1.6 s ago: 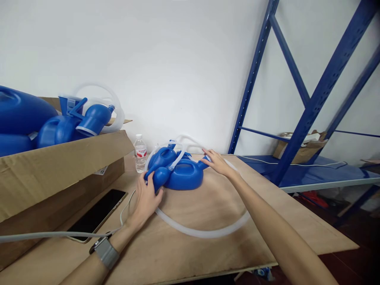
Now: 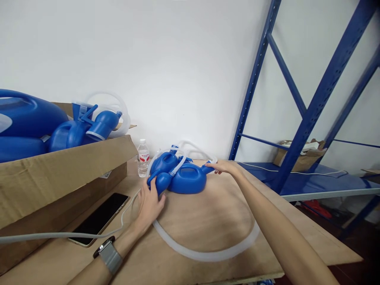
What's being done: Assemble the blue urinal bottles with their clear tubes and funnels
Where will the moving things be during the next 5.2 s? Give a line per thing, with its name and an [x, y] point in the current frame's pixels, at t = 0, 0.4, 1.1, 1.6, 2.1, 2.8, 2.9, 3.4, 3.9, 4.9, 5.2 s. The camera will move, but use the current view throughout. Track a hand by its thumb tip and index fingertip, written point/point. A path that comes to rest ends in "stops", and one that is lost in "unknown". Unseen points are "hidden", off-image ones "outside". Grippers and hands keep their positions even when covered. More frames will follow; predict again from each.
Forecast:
blue urinal bottle: [188, 180] [188, 187] [183, 203] [183, 208] [183, 212] stops
blue funnel with white rim: [162, 182] [157, 181] [172, 183] stops
clear corrugated tube: [208, 256] [201, 235] [199, 245] [198, 247] [198, 251] [201, 260] stops
left hand: [161, 192]/[156, 176] [159, 190]/[151, 176] [173, 196]/[173, 180] [173, 201]/[173, 184] [168, 201]/[173, 188] stops
right hand: [204, 164]/[213, 170] [210, 167]/[211, 164] [207, 174]/[203, 171] [213, 182]/[205, 172] [216, 196]/[206, 176] [203, 182]/[200, 187] [198, 183]/[200, 191] [204, 183]/[203, 187] [212, 178]/[202, 180] [201, 185]/[199, 190] [201, 189]/[201, 193]

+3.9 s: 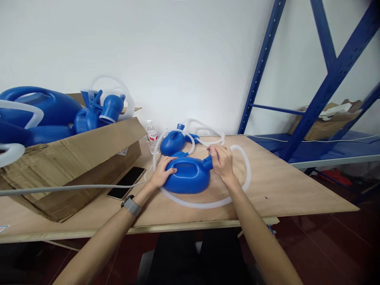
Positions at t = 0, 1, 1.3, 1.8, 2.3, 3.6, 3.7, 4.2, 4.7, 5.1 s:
blue urinal bottle: [187, 176] [188, 176] [188, 176] [190, 177] [191, 181] [191, 183] [191, 183] [191, 184] [228, 163] [218, 166]
blue funnel with white rim: [180, 155] [180, 155] [180, 155] [180, 155] [180, 155] [180, 155] [180, 155] [180, 155] [181, 159] [187, 160]
clear corrugated tube: [201, 206] [201, 206] [201, 206] [201, 206] [201, 206] [201, 206] [201, 206] [201, 206] [232, 200] [236, 200]
left hand: [175, 168]/[178, 159] [176, 169]/[179, 158] [177, 168]/[179, 158] [182, 171]/[190, 156] [200, 173]/[204, 161] [198, 176]/[204, 163] [198, 176]/[204, 162] [200, 174]/[203, 160] [175, 164]/[173, 154] [181, 169]/[181, 165]
right hand: [213, 148]/[205, 151] [204, 155]/[203, 160] [204, 158]/[205, 162] [203, 159]/[203, 161] [205, 159]/[206, 160] [206, 159]/[205, 158] [206, 158]/[204, 158] [203, 158]/[204, 157] [247, 146]/[248, 142] [231, 160]/[228, 153]

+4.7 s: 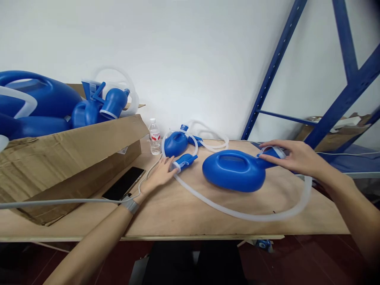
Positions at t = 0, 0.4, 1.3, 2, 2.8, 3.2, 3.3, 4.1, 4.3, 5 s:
blue urinal bottle: [235, 171] [224, 174] [242, 173] [245, 172] [240, 146] [250, 139] [251, 141] stops
blue funnel with white rim: [184, 162] [190, 164] [200, 167] [272, 160] [255, 137] [242, 140] [242, 140] [237, 148] stops
blue funnel with white rim: [195, 141] [195, 141] [195, 141] [195, 141] [195, 141] [195, 141] [195, 141] [192, 140] [191, 141] [199, 167]
clear corrugated tube: [243, 216] [247, 216] [243, 208] [254, 199] [254, 169] [245, 167] [245, 168] [273, 183] stops
clear corrugated tube: [216, 136] [216, 136] [216, 136] [216, 136] [216, 136] [216, 136] [216, 136] [216, 136] [216, 136] [207, 145]
left hand: [178, 167]/[175, 157] [183, 173]/[183, 169] [179, 170]/[185, 169] [219, 173]/[231, 164] [187, 189]/[192, 177] [188, 187]/[191, 173] [188, 187]/[191, 173] [188, 187]/[191, 172] [184, 178]/[184, 162] [176, 152]/[167, 139]
right hand: [259, 155]/[259, 150] [239, 168]/[236, 160] [202, 178]/[199, 164] [253, 178]/[274, 159] [244, 148]/[252, 139] [235, 147]/[239, 143] [235, 147]/[238, 143] [192, 145]/[195, 135] [190, 145]/[190, 138] [200, 168]/[195, 157]

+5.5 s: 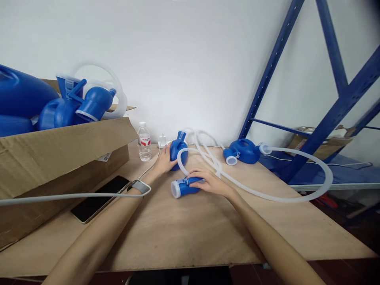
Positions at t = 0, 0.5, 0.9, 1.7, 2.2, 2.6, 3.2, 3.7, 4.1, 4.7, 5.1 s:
blue urinal bottle: [178, 154] [166, 171] [168, 194] [168, 192] [166, 188] [165, 191] [171, 210] [172, 209] [166, 193] [164, 185] [164, 185]
blue funnel with white rim: [186, 187] [195, 172] [193, 169] [194, 169] [193, 170] [193, 169] [193, 166] [193, 166] [189, 170] [193, 171] [194, 172]
left hand: [180, 158]/[173, 143] [168, 179]/[162, 162] [173, 158]/[162, 165] [173, 153]/[170, 156] [178, 144]/[174, 145] [172, 145]/[172, 145] [166, 143]/[164, 144] [176, 160]/[176, 159] [169, 152]/[168, 148] [200, 169]/[194, 165] [200, 166]/[195, 163]
right hand: [190, 184]/[186, 180] [203, 168]/[200, 164] [198, 169]/[198, 159] [192, 175]/[193, 161] [195, 173]/[195, 166] [194, 170]/[199, 160] [164, 186]/[170, 165] [181, 171]/[179, 163] [191, 168]/[190, 163] [196, 165]/[194, 160] [198, 164]/[194, 161]

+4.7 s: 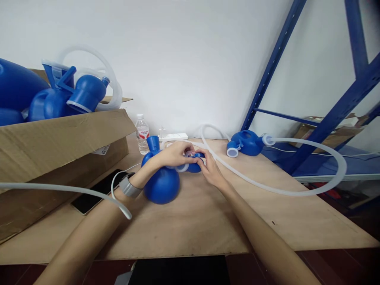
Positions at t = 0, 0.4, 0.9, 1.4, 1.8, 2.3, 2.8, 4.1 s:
blue funnel with white rim: [192, 163] [194, 164] [198, 165] [203, 161] [206, 157] [205, 163] [200, 162] [194, 166]
left hand: [199, 161]/[194, 157] [200, 158]/[195, 155] [209, 157]/[197, 155] [198, 141]/[194, 148] [190, 138]/[186, 138] [207, 160]/[197, 164] [198, 148]/[186, 155] [188, 158]/[187, 155]
right hand: [196, 157]/[193, 152] [197, 156]/[194, 153] [201, 154]/[201, 157] [205, 146]/[206, 157] [215, 144]/[213, 153] [206, 147]/[207, 156] [206, 149]/[208, 158] [191, 172]/[195, 159]

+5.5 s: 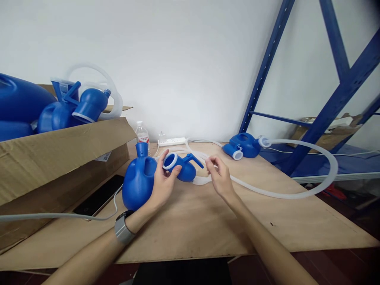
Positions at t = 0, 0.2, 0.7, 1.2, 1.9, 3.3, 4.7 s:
blue funnel with white rim: [181, 168] [184, 169] [184, 171] [184, 170] [181, 168] [176, 163] [191, 177]
left hand: [179, 164]/[169, 150] [183, 168]/[173, 153] [182, 170]/[172, 156] [181, 167]/[170, 156] [176, 165]/[167, 155] [168, 159]/[161, 154] [195, 186]/[183, 165]
right hand: [203, 161]/[201, 165] [193, 187]/[190, 181] [182, 185]/[181, 178] [192, 181]/[192, 182] [189, 182]/[186, 173] [196, 168]/[191, 167] unknown

